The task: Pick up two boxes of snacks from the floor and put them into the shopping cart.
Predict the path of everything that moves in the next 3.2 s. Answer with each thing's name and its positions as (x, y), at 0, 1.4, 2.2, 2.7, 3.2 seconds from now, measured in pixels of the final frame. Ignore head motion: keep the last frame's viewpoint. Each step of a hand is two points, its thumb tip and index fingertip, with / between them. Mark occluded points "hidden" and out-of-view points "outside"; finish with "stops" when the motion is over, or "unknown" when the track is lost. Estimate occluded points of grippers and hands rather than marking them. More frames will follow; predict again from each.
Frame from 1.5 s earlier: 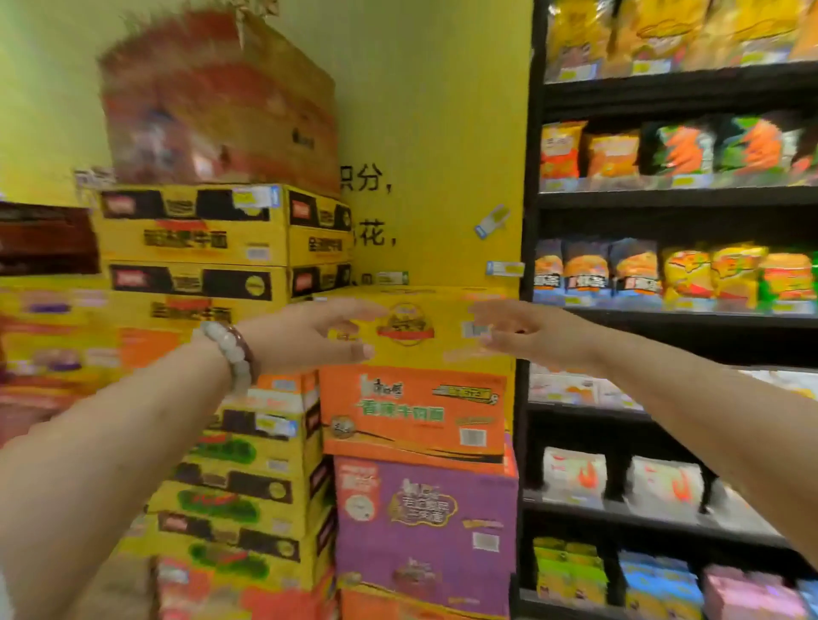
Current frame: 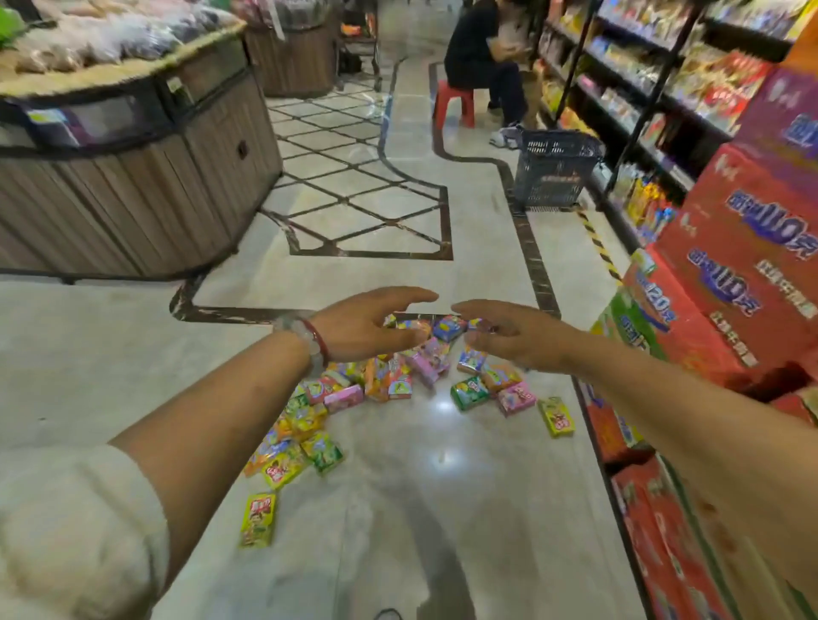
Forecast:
orange SpongeBob snack box: (376, 380) (378, 380) (375, 230) outside outside
pink chocolate biscuit box: (423, 368) (417, 363) (420, 225) outside outside
left hand: (421, 323)/(434, 282) (387, 371)/(370, 364) (370, 216)/(368, 208) outside outside
right hand: (458, 328)/(444, 301) (415, 369)/(418, 352) (426, 217)/(428, 206) outside outside

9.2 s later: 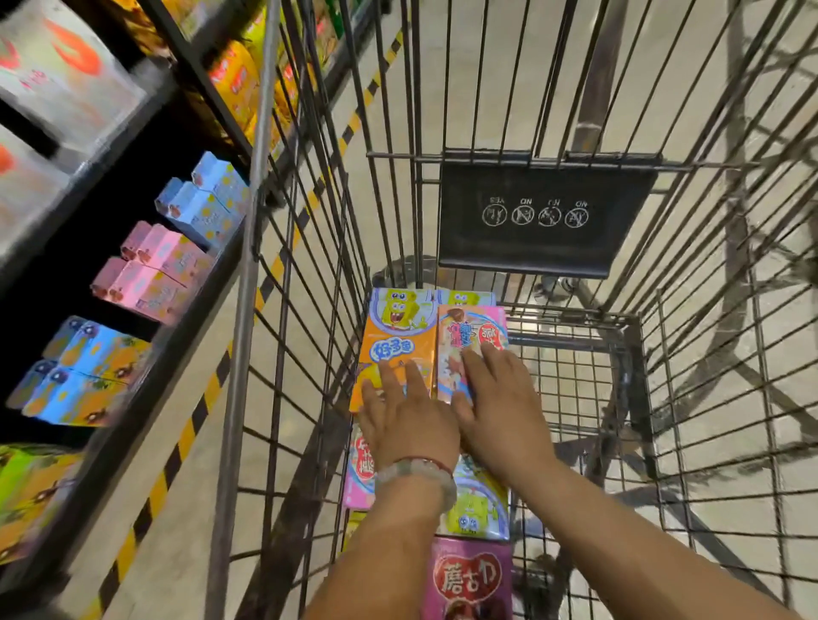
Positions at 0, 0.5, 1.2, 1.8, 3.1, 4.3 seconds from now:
orange SpongeBob snack box: (397, 348) (394, 313) (385, 306) (385, 306) hidden hidden
pink chocolate biscuit box: (470, 354) (461, 318) (485, 341) (485, 341) hidden hidden
left hand: (432, 385)/(401, 347) (417, 346)/(401, 307) (452, 314)/(488, 271) unknown
right hand: (456, 390)/(464, 355) (441, 355)/(455, 308) (488, 299)/(483, 212) unknown

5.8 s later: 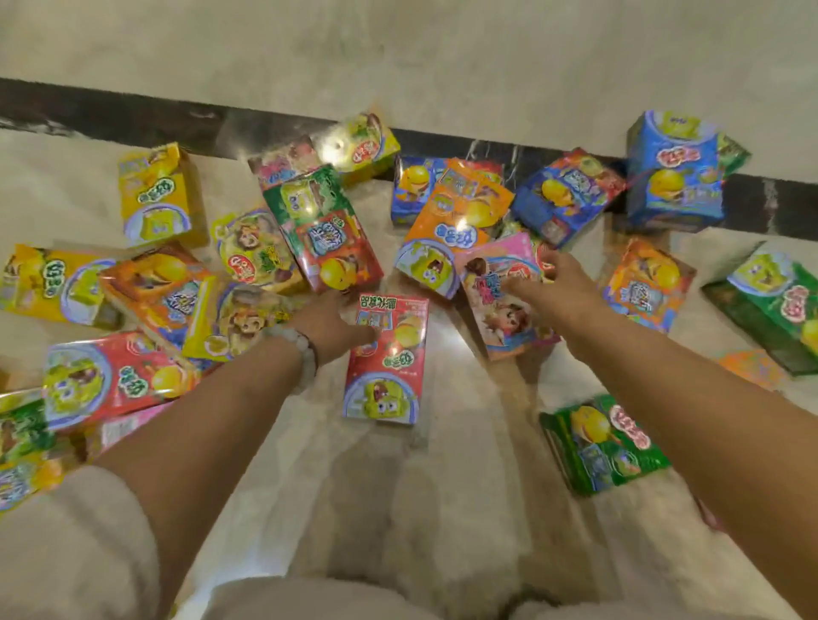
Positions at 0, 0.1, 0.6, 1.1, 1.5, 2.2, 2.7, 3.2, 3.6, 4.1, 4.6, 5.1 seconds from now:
red SpongeBob snack box: (386, 359) (386, 359) (410, 352) (368, 257) hidden hidden hidden hidden hidden hidden hidden hidden
pink chocolate biscuit box: (507, 295) (508, 296) (496, 299) (508, 242) hidden hidden hidden hidden hidden hidden hidden hidden
left hand: (385, 332)/(350, 296) (390, 334)/(344, 301) (435, 345)/(388, 328) (399, 252)/(361, 237) unknown
right hand: (491, 284)/(528, 259) (482, 298)/(528, 255) (487, 307)/(512, 275) (492, 246)/(501, 228) unknown

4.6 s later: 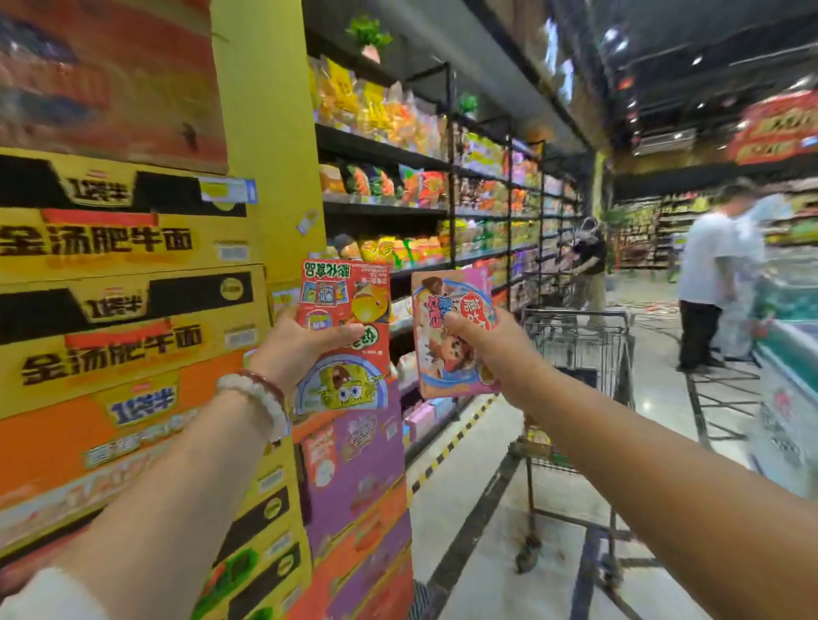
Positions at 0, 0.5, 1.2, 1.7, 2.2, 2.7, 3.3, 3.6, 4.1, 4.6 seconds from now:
red SpongeBob snack box: (343, 336) (465, 314) (524, 313) (529, 319) (545, 349) (549, 380) (544, 409) (541, 406) (537, 405) (539, 389)
pink chocolate biscuit box: (455, 332) (545, 320) (570, 311) (568, 318) (574, 353) (573, 387) (565, 416) (563, 411) (557, 406) (557, 394)
left hand: (373, 322)/(351, 307) (477, 311)/(466, 306) (533, 311)/(524, 310) (534, 324)/(532, 320) (549, 351)/(541, 352) (551, 382)/(537, 380) (548, 408)/(536, 410) (547, 409)/(541, 409) (544, 410)/(535, 405) (548, 382)/(543, 379)
right hand: (444, 309)/(459, 310) (537, 305)/(542, 310) (566, 304)/(571, 306) (564, 314)/(569, 320) (569, 349)/(574, 358) (569, 386)/(573, 393) (563, 414)/(569, 420) (565, 410)/(573, 413) (561, 413)/(563, 407) (563, 391)/(565, 386)

